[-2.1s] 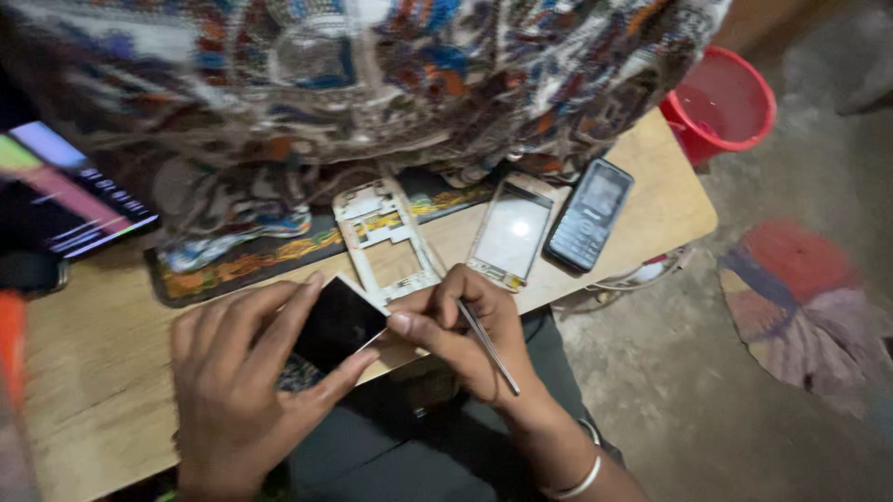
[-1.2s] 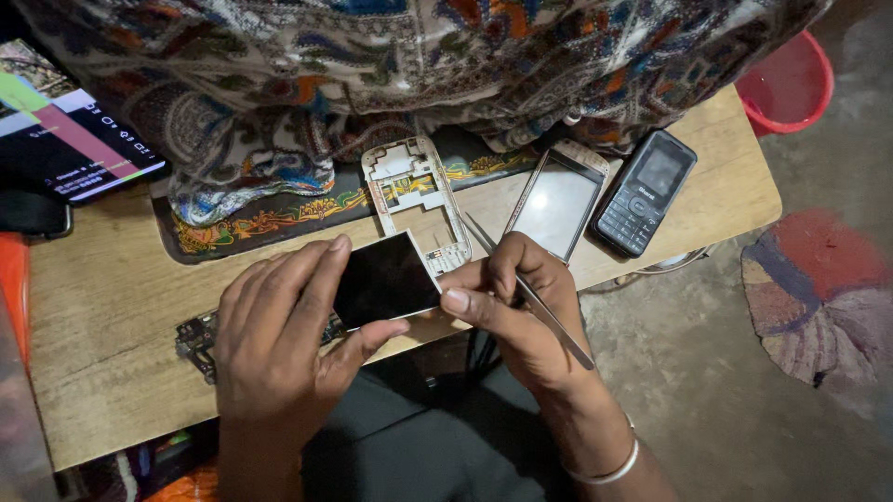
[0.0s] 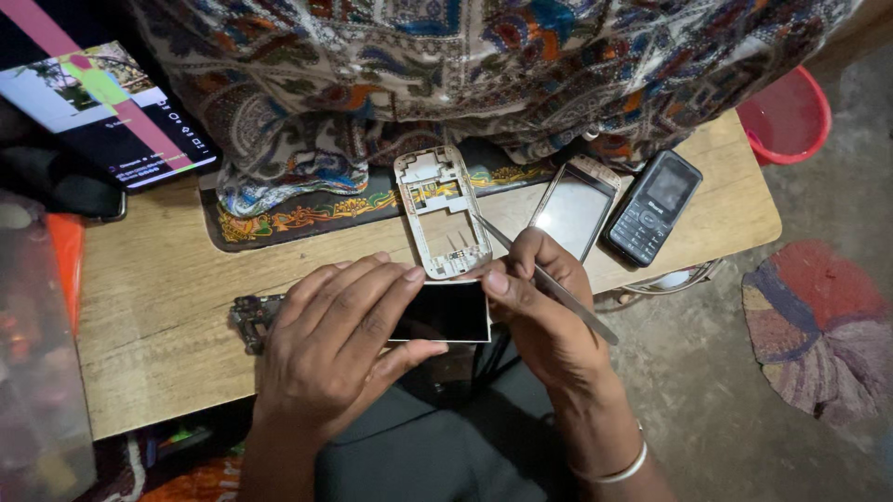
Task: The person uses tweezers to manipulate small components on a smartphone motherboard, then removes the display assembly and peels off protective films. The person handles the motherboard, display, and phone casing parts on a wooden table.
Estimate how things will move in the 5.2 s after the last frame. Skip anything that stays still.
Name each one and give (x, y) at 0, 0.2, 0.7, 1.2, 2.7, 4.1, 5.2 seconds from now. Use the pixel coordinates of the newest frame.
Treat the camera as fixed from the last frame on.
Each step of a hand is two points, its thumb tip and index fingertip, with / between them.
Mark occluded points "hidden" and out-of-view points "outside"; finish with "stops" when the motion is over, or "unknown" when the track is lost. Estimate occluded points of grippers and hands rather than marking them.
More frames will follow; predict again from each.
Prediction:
metal tweezers: (547, 280) (548, 283) (532, 296) (522, 307) (548, 302) (498, 373) (503, 357)
phone motherboard with attached display: (412, 312) (413, 319) (396, 327) (388, 337) (416, 328) (386, 338) (379, 335)
left hand: (439, 355)/(413, 273) (439, 358)/(412, 275) (443, 365)/(416, 281) (437, 376)/(408, 290) (393, 401)/(348, 283) (395, 392)/(365, 281) (324, 389)/(293, 277)
right hand: (499, 275)/(528, 277) (497, 280)/(527, 279) (467, 291)/(504, 287) (460, 319)/(491, 301) (506, 310)/(530, 296) (433, 341)/(440, 319) (426, 400)/(445, 298)

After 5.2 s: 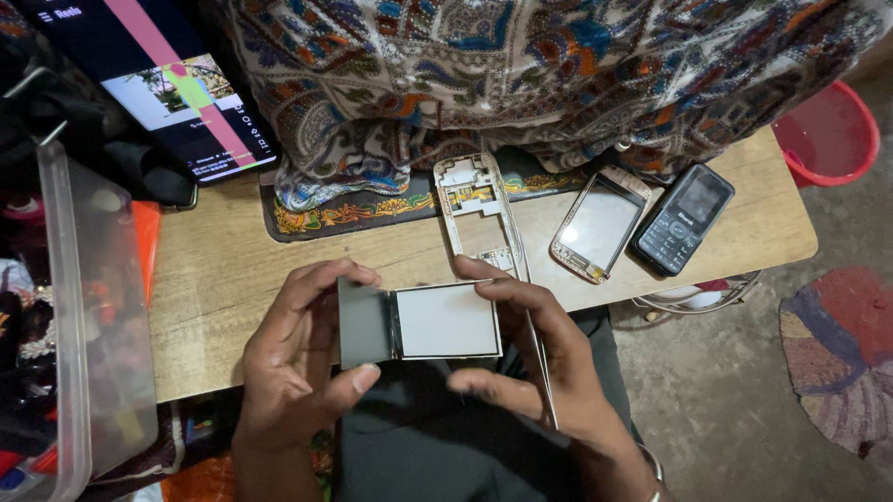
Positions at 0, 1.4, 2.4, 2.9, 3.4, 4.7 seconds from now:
metal tweezers: (536, 349) (554, 325) (561, 319) (563, 320) (569, 320) (555, 346)
phone motherboard with attached display: (421, 322) (419, 313) (415, 310) (416, 311) (418, 308) (416, 303)
left hand: (370, 369)/(347, 266) (352, 350)/(326, 254) (337, 343)/(307, 246) (332, 344)/(307, 248) (340, 342)/(312, 244) (347, 313)/(315, 233)
right hand: (462, 385)/(484, 291) (483, 357)/(503, 269) (494, 358)/(517, 263) (494, 358)/(518, 265) (496, 356)/(527, 246) (502, 320)/(502, 300)

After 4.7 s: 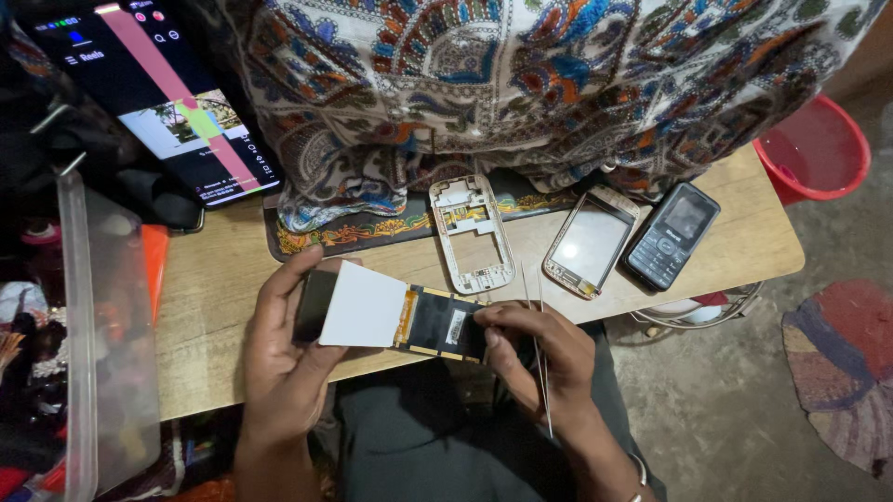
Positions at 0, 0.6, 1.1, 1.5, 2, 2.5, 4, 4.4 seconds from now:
metal tweezers: (540, 357) (540, 352) (534, 351) (538, 350) (537, 354) (502, 348) (545, 363) (544, 350)
left hand: (342, 326)/(313, 251) (339, 322)/(321, 254) (335, 326)/(324, 258) (317, 315)/(313, 259) (347, 327)/(320, 260) (357, 320)/(334, 263) (435, 359)/(425, 321) (434, 363)/(413, 279)
right hand: (490, 333)/(489, 313) (502, 335)/(502, 315) (500, 335)/(497, 316) (499, 333)/(499, 316) (484, 332)/(498, 316) (424, 368)/(476, 322) (482, 341)/(517, 339) (481, 335)/(516, 335)

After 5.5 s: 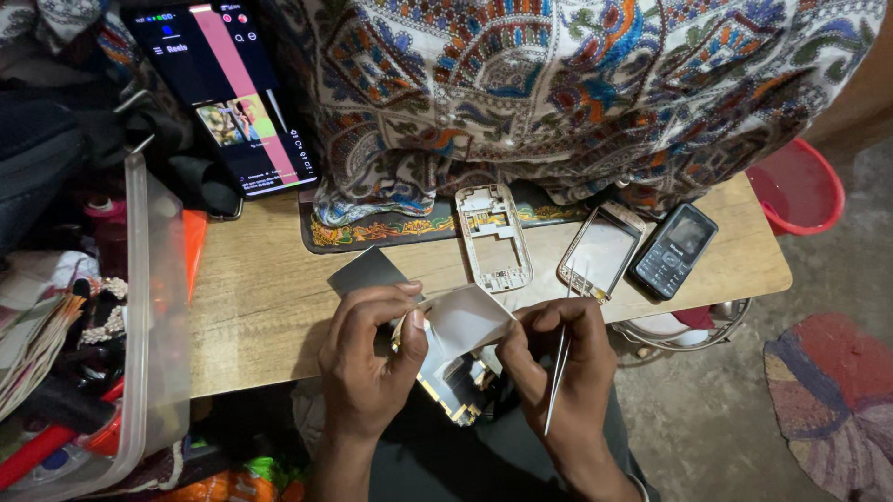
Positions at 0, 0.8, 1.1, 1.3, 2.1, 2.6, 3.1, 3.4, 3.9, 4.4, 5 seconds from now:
metal tweezers: (562, 351) (605, 346) (599, 355) (579, 365) (587, 362) (592, 358) (671, 335) (645, 311) (569, 345) (524, 339) (574, 322)
phone motherboard with attached display: (435, 349) (435, 353) (431, 341) (430, 348) (430, 342) (428, 342) (423, 326) (427, 327) (426, 331) (430, 333) (422, 335)
white backlight film sheet: (472, 318) (500, 337) (503, 339) (486, 328) (495, 303) (490, 299) (568, 304) (544, 291) (507, 237) stops
thin white plastic strip: hidden hidden hidden hidden hidden hidden hidden hidden hidden (422, 314) (470, 308)
left hand: (420, 314)/(404, 310) (419, 316)/(405, 310) (437, 324)/(410, 308) (443, 320)/(415, 309) (443, 325)/(418, 321) (444, 331)/(422, 324) (437, 334)/(415, 321) (441, 338)/(424, 315) (442, 326)/(434, 306) (427, 320)/(414, 303) (409, 317)/(401, 302)
right hand: (512, 328)/(544, 325) (550, 314)/(582, 317) (538, 324)/(577, 328) (513, 333)/(558, 339) (513, 318)/(550, 328) (523, 306)/(560, 324) (616, 268)/(656, 285) (589, 264)/(625, 273) (516, 307)/(545, 315) (468, 313)/(501, 323) (511, 275)/(551, 292)

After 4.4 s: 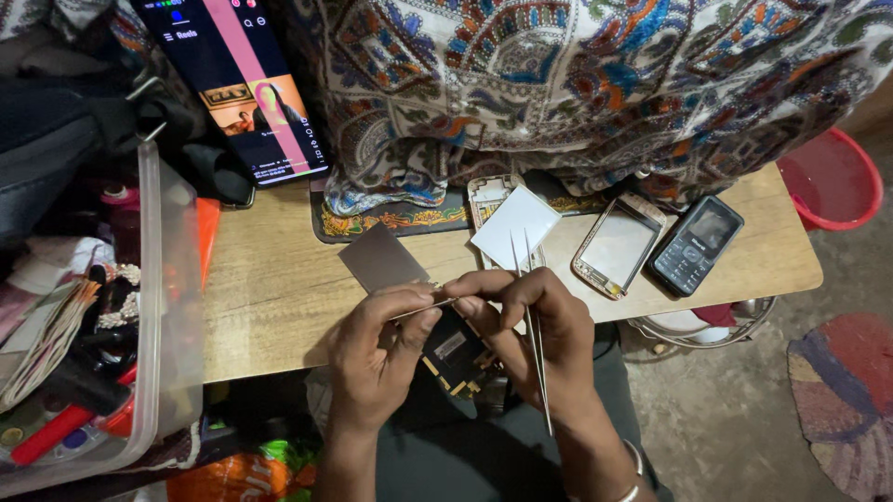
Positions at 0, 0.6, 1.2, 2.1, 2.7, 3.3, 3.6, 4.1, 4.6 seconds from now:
metal tweezers: (533, 335) (586, 318) (635, 322) (550, 372) (545, 376) (555, 367) (545, 371) (521, 369) (513, 363)
phone motherboard with attached display: (435, 326) (427, 328) (426, 323) (431, 320) (432, 302) (455, 287) (443, 298) (427, 305) (421, 309)
thin white plastic strip: (427, 307) (478, 301) (532, 257) (512, 239) stops
left hand: (433, 313)/(419, 295) (415, 309)/(407, 294) (415, 307)/(395, 284) (414, 301)/(377, 252) (391, 295)/(357, 241) (401, 293)/(357, 242) (408, 299)/(363, 244) (411, 354)/(353, 263) (404, 348)/(363, 260)
right hand: (475, 307)/(509, 317) (520, 268)/(562, 286) (587, 269)/(629, 287) (487, 323)/(532, 325) (494, 345)/(528, 343) (511, 344)/(538, 336) (500, 354)/(527, 347) (482, 367)/(497, 347) (473, 369)/(493, 352)

